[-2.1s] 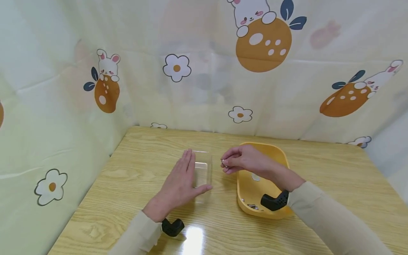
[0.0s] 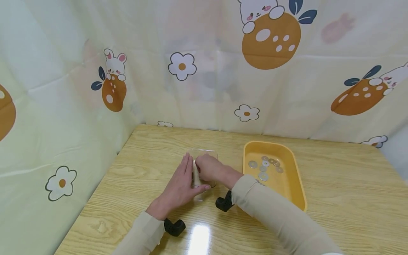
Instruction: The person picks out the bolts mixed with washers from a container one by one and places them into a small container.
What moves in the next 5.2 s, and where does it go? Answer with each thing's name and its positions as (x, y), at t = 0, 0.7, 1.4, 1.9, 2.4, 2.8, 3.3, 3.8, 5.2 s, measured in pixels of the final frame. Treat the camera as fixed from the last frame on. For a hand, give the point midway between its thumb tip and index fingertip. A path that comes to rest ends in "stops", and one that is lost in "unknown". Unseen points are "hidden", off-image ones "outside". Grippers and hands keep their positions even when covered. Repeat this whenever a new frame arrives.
right hand: (209, 172) (211, 168) (223, 158) (235, 155) (249, 157) (261, 164) (264, 176) (261, 190) (260, 205)

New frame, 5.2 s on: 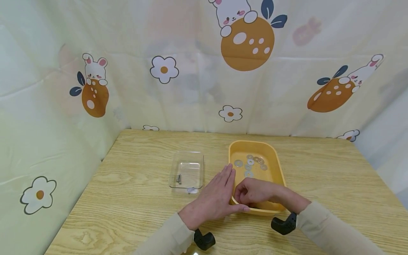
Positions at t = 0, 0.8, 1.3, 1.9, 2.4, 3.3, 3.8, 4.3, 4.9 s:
silver metal bolt: hidden (241, 186) (245, 177) (247, 171) (238, 167) (208, 163) (195, 165) (187, 166) hidden
right hand: (245, 202) (244, 184) (249, 173) (251, 167) (242, 163) (212, 160) (199, 161) (193, 166) (195, 170)

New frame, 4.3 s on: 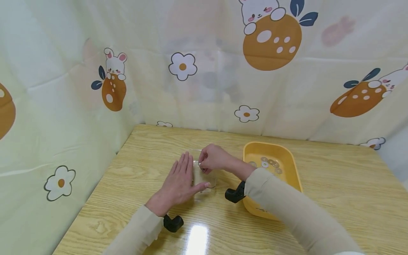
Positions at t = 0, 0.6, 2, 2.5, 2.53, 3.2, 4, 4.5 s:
silver metal bolt: (201, 165) hidden (204, 176) stops
right hand: (207, 165) (208, 170) (218, 159) (238, 157) (239, 157) (264, 172) (269, 199) (271, 209)

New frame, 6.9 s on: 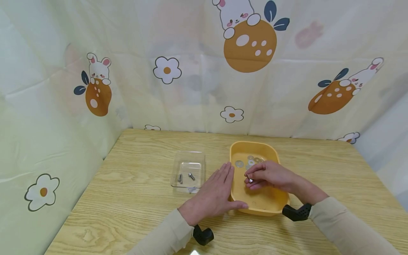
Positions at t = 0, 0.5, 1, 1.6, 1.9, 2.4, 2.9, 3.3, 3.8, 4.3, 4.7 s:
silver metal bolt: (249, 179) (245, 168) (233, 164) (217, 164) (209, 163) (196, 166) (187, 171) hidden hidden hidden hidden
left hand: (245, 182) (235, 175) (222, 170) (209, 168) (202, 168) (195, 167) (192, 170) unknown
right hand: (252, 174) (248, 165) (237, 161) (221, 160) (213, 159) (200, 162) (192, 167) (192, 172) (195, 173) (195, 173) (194, 168)

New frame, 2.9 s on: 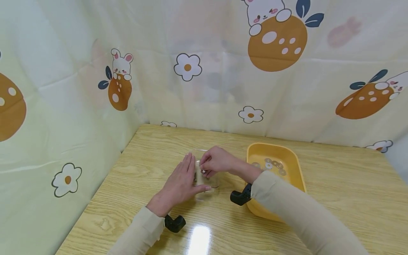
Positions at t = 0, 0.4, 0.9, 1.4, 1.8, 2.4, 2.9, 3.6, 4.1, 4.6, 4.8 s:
silver metal bolt: (203, 171) hidden hidden hidden hidden (215, 168) stops
right hand: (208, 167) (208, 171) (210, 173) (210, 173) (210, 168) (227, 153) (247, 149) (266, 160) (267, 173) (268, 190) (268, 198)

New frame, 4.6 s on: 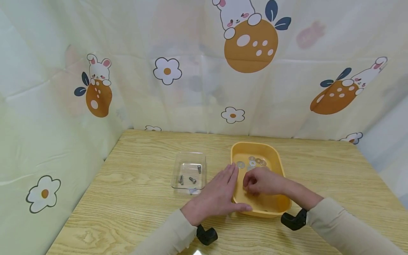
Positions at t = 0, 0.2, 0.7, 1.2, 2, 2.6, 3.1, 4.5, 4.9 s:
silver metal bolt: hidden hidden hidden hidden hidden (249, 188) (251, 178) (232, 166) (219, 166)
right hand: (251, 187) (251, 194) (254, 206) (254, 207) (251, 200) (251, 183) (253, 173) (234, 163) (223, 162)

